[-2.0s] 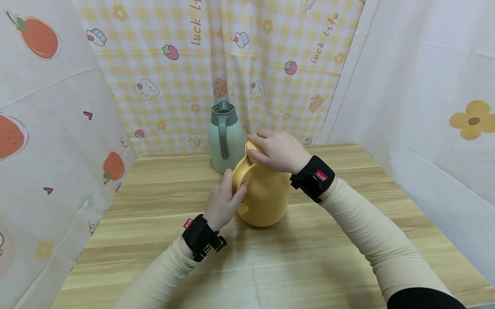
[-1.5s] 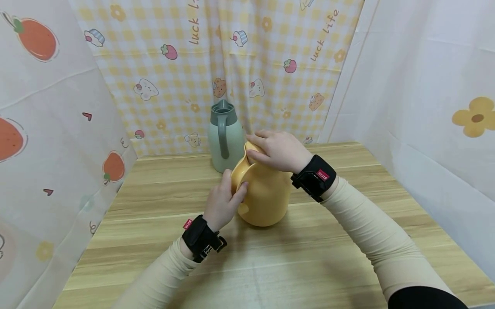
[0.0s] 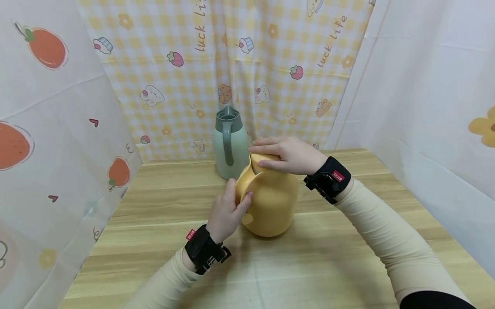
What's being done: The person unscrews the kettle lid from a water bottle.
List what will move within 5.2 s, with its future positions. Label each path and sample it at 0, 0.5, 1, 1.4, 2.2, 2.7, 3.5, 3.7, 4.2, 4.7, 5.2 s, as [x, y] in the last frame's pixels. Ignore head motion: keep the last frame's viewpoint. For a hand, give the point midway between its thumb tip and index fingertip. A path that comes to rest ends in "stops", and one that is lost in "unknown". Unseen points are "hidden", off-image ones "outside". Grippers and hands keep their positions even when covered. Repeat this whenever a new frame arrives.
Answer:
right hand: [251, 158] [252, 159] [261, 134] [248, 146] [250, 150] [249, 150] unknown

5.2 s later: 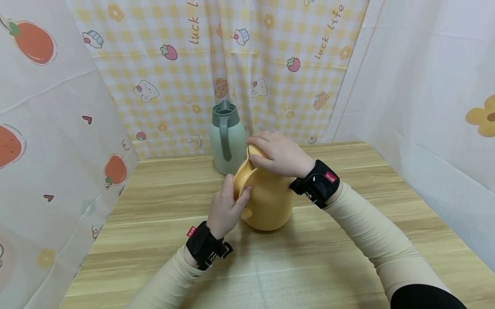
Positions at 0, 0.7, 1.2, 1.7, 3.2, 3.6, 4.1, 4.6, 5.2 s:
left hand: [242, 188] [242, 188] [241, 188] [245, 189] [282, 155] [282, 158] [283, 155] stops
right hand: [245, 149] [246, 153] [245, 143] [259, 195] [253, 204] stops

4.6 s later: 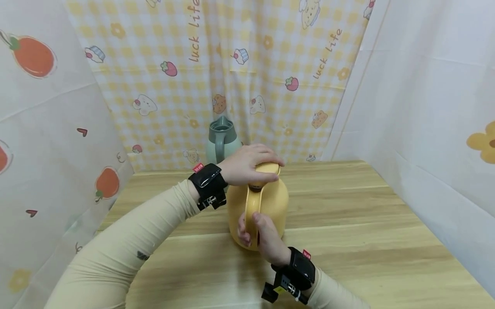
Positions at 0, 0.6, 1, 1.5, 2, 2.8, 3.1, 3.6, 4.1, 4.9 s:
left hand: [278, 171] [279, 170] [279, 169] [280, 168] [280, 167] [279, 165] [280, 165] [280, 160] [281, 162] [280, 153]

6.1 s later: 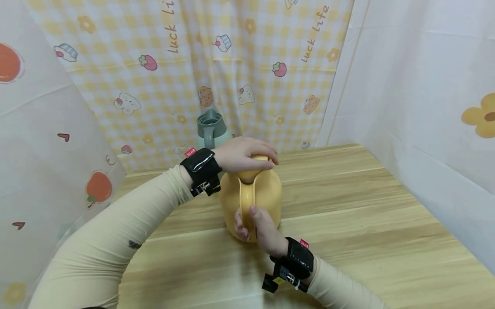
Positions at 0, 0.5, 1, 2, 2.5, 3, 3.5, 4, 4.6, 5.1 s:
left hand: [273, 165] [274, 162] [265, 168] [251, 166] [255, 165] [257, 164] [257, 162] [260, 160] [260, 157] [255, 159]

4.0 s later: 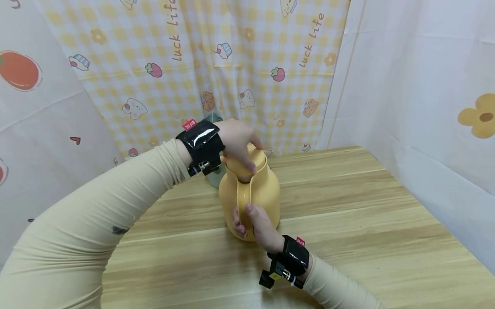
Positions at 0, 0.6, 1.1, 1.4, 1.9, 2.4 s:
left hand: [257, 160] [257, 157] [252, 158] [253, 157] [256, 156] [237, 143]

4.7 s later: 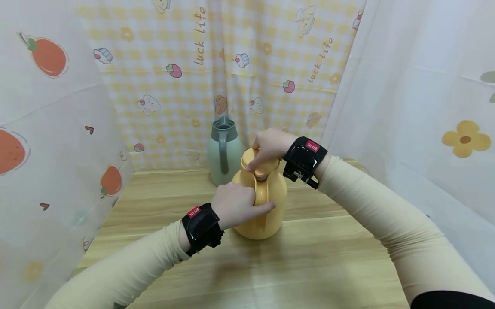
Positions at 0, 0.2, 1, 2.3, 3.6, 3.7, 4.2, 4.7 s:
yellow kettle lid with white stopper: [260, 161] [260, 162] [261, 162] [259, 161] [305, 144] [312, 148] [310, 181] [306, 203]
right hand: [252, 163] [250, 165] [248, 162] [251, 164] [310, 139] [317, 145] [313, 177] [307, 209]

